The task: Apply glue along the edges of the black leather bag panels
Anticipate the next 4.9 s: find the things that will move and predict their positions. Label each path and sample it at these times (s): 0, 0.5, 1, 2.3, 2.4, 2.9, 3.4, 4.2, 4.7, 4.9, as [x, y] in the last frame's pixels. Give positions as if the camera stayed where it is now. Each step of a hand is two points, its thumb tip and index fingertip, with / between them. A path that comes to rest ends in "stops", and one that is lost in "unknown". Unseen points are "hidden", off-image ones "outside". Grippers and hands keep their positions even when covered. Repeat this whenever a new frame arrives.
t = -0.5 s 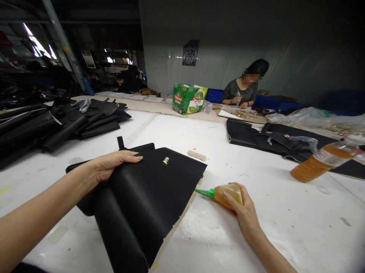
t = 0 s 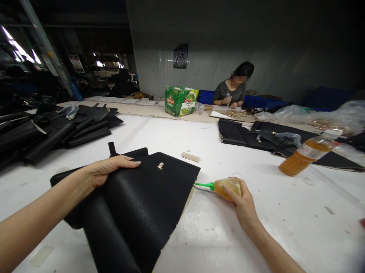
black leather bag with gold clasp: [139, 206] [140, 202] [136, 205] [138, 203] [138, 205] [138, 204] [138, 202] [147, 202] [146, 192] [151, 155]
glue squeeze bottle with green nozzle: [226, 188] [220, 203] [211, 230] [212, 210] [211, 210] [209, 245] [214, 219] [221, 222] [233, 225] [247, 214]
left hand: [141, 166]/[145, 166] [139, 163]/[143, 163] [134, 167]/[136, 162] [128, 173]/[132, 165] [128, 173]/[132, 166] [126, 175]/[127, 168] [129, 175]/[131, 166] [147, 158]/[151, 158] [152, 139]/[155, 136] [129, 134]/[132, 121]
right hand: [226, 183]/[230, 179] [217, 202]/[220, 196] [211, 219]/[214, 208] [210, 210]/[214, 201] [209, 212]/[213, 202] [209, 231]/[210, 215] [212, 222]/[214, 208] [222, 218]/[219, 208] [237, 217]/[230, 207] [251, 207]/[243, 197]

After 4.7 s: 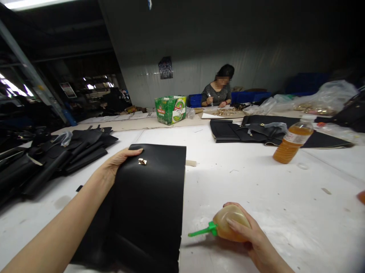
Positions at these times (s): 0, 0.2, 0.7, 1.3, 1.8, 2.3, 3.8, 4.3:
black leather bag with gold clasp: [143, 206] [142, 169] [141, 202] [142, 201] [143, 201] [143, 201] [138, 213] [139, 213]
glue squeeze bottle with green nozzle: [230, 224] [239, 210] [211, 187] [209, 190] [208, 175] [206, 182] [206, 193] [204, 196]
left hand: [143, 153]/[146, 150] [118, 153]/[119, 141] [121, 194]/[123, 179] [122, 193]/[124, 177] [123, 192]/[125, 179] [123, 191]/[125, 172] [112, 208]/[116, 182] [112, 209]/[116, 184]
right hand: [230, 215]/[226, 207] [241, 203]/[235, 194] [210, 184]/[214, 178] [207, 189]/[209, 181] [206, 173]/[211, 166] [204, 180]/[207, 172] [203, 194]/[207, 185] [201, 195]/[204, 186]

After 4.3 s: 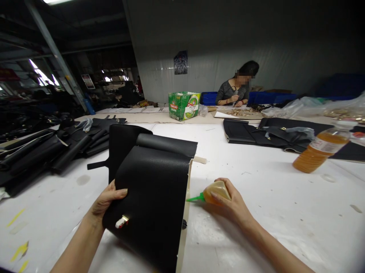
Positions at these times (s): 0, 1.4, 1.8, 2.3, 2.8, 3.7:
black leather bag with gold clasp: [152, 199] [148, 196] [145, 193] [139, 197] [137, 213] [137, 213]
glue squeeze bottle with green nozzle: [216, 193] [220, 210] [222, 217] [218, 220] [217, 222] [215, 246]
left hand: [130, 191]/[132, 169] [129, 189]/[131, 170] [128, 187]/[128, 170] [126, 184]/[125, 172] stops
right hand: [213, 191]/[216, 183] [218, 205]/[220, 195] [219, 214]/[221, 203] [218, 218]/[218, 206] [214, 217]/[214, 206] [215, 243]/[213, 226]

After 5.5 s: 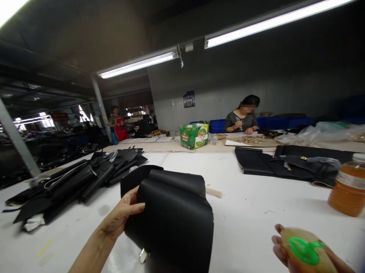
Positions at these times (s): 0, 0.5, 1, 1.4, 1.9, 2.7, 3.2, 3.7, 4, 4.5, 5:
black leather bag with gold clasp: [172, 220] [167, 218] [165, 230] [148, 249] [148, 251] [146, 254] [143, 257] [142, 259] [141, 261] [139, 265] [136, 268]
glue squeeze bottle with green nozzle: hidden hidden [283, 247] [249, 251] [217, 227] [214, 236] [211, 229] [210, 240] [209, 254] [209, 258] outside
left hand: [147, 205]/[152, 187] [149, 199]/[156, 186] [155, 192]/[158, 183] [129, 216]/[133, 203] [128, 218]/[131, 207] [124, 224]/[128, 210] [122, 225]/[126, 211] [119, 225]/[123, 211] [117, 227]/[122, 213] [113, 231]/[120, 216] [112, 234]/[119, 219]

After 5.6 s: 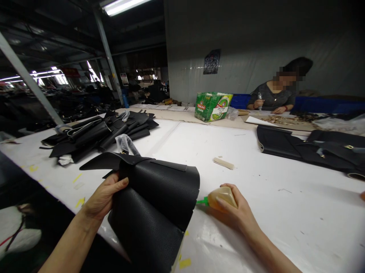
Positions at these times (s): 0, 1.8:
black leather bag with gold clasp: [154, 206] [141, 219]
glue squeeze bottle with green nozzle: [221, 199] [222, 243]
left hand: [131, 178]/[136, 167] [111, 200]/[114, 184]
right hand: [219, 196]/[222, 189] [221, 234]/[221, 218]

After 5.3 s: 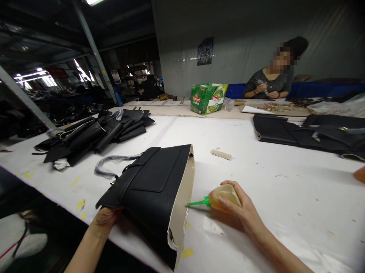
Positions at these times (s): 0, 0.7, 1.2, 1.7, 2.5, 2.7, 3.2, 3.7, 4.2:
black leather bag with gold clasp: [153, 194] [155, 191] [155, 188] [154, 188] [155, 187] [159, 193] [161, 184] [146, 210] [132, 235]
glue squeeze bottle with green nozzle: [223, 199] [217, 234] [227, 230] [229, 235] [242, 227] [251, 225] [259, 227] [243, 230] [239, 245]
left hand: [125, 200]/[122, 187] [129, 196]/[125, 179] [131, 199]/[125, 182] [131, 195]/[125, 184] [134, 196]/[128, 182] [134, 194]/[132, 185] [144, 167]/[147, 166] unknown
right hand: [221, 196]/[224, 187] [217, 223]/[219, 210] [223, 229]/[225, 217] [227, 230]/[225, 219] [239, 218]/[233, 218] [251, 215]/[242, 216] [259, 217]/[247, 215] [243, 221]/[236, 220] [237, 236]/[233, 227]

